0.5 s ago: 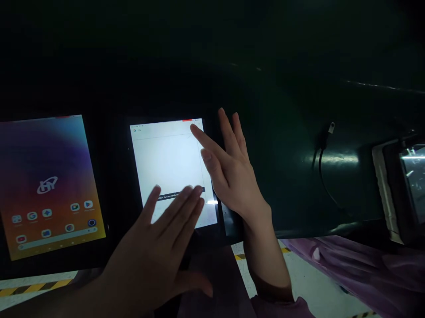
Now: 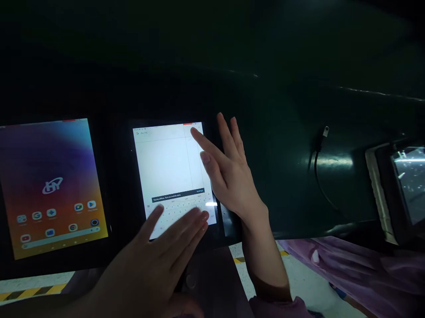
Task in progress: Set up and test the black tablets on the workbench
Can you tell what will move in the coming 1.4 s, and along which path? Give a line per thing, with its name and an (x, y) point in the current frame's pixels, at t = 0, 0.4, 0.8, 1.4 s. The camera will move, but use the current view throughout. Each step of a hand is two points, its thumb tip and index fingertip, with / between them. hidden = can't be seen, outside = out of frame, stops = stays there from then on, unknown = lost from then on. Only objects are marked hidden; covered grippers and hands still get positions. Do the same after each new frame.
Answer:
left hand: (212, 301)/(205, 220) (203, 272)/(195, 200) (174, 249)/(154, 182) (180, 296)/(176, 211)

